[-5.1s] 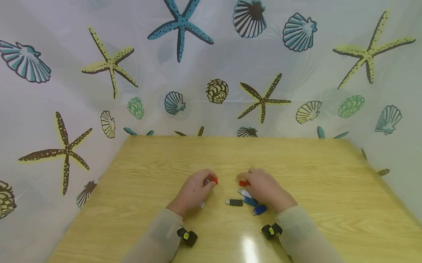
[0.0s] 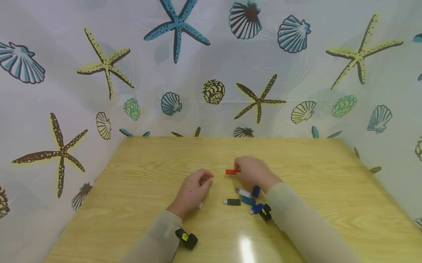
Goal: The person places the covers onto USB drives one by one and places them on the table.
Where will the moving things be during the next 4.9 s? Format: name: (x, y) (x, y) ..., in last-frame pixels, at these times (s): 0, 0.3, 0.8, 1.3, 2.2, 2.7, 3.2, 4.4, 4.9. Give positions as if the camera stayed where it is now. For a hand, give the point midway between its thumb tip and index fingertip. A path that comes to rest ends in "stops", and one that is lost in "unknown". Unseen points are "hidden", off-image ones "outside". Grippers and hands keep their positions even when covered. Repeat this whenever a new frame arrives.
black USB drive: (233, 202) (233, 202) (233, 202) (233, 202) (233, 202) (232, 202) (232, 203) (229, 183) (227, 181)
right hand: (237, 171) (235, 171) (233, 171) (233, 178) (233, 186) (237, 197) (239, 200) (233, 183) (231, 180)

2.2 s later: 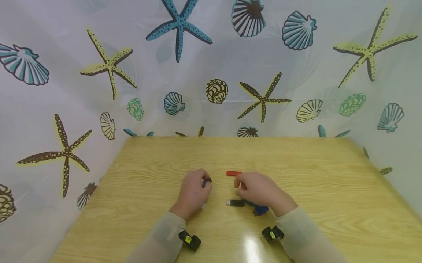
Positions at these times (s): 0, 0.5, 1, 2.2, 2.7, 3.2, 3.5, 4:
black USB drive: (237, 203) (235, 203) (235, 204) (232, 184) (230, 182) stops
black USB cap: (209, 180) (211, 179) (211, 177) (217, 180) (219, 182) stops
left hand: (212, 179) (214, 179) (214, 174) (220, 177) (222, 179) stops
right hand: (236, 187) (240, 198) (242, 201) (236, 183) (234, 181) stops

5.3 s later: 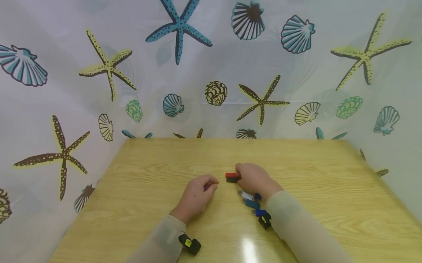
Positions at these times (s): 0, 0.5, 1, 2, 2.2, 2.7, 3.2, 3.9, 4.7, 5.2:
left hand: (219, 181) (219, 181) (219, 181) (210, 177) (208, 178) (209, 181) (208, 177) (211, 173) stops
right hand: (240, 177) (239, 177) (238, 177) (242, 177) (243, 179) (247, 178) (249, 179) (254, 192) (262, 207) (263, 204)

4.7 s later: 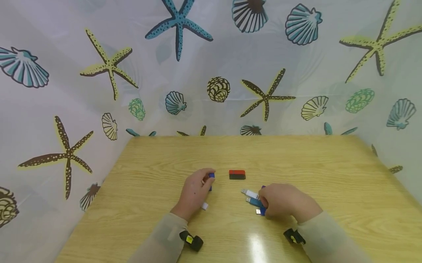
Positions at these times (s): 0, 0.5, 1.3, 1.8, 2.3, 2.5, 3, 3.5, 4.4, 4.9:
bright blue USB drive: (263, 212) (264, 208) (243, 184) (235, 181) (233, 183) (232, 183) (231, 183) (231, 184) (230, 180) (238, 176)
bright blue USB cap: (212, 175) (211, 176) (216, 178) (220, 180) (221, 183) (221, 183) (223, 183) (223, 183) (221, 179) (231, 176)
left hand: (216, 172) (216, 172) (220, 175) (222, 177) (225, 180) (225, 181) (226, 181) (227, 181) (225, 177) (220, 173)
right hand: (267, 206) (267, 203) (242, 184) (234, 182) (233, 183) (232, 183) (230, 183) (230, 183) (230, 180) (240, 176)

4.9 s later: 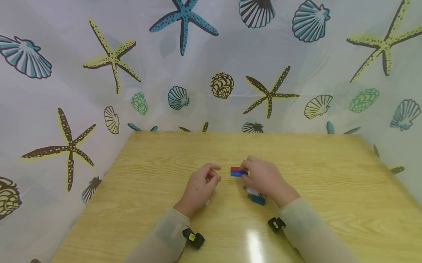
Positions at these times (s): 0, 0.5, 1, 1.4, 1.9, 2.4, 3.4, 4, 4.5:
dark blue USB cap: hidden hidden hidden hidden (211, 185) (210, 184) (212, 176) stops
left hand: (222, 170) (221, 170) (220, 172) (217, 169) (214, 174) (213, 180) (215, 174) (217, 171) (219, 173)
right hand: (242, 174) (242, 176) (242, 176) (242, 176) (249, 174) (261, 170) (261, 177) (264, 183) (267, 187)

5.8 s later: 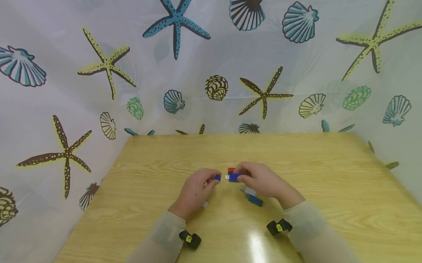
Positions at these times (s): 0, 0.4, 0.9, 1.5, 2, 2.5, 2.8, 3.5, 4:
dark blue USB drive: (234, 178) (231, 180) (229, 181) (228, 177) (230, 180) (235, 180) (238, 179) (238, 190) (237, 184)
dark blue USB cap: (218, 178) (220, 179) (222, 182) (219, 178) (221, 180) (228, 179) (230, 178) (230, 191) (231, 184)
right hand: (236, 175) (232, 177) (231, 177) (228, 175) (231, 180) (238, 179) (240, 178) (242, 183) (242, 182)

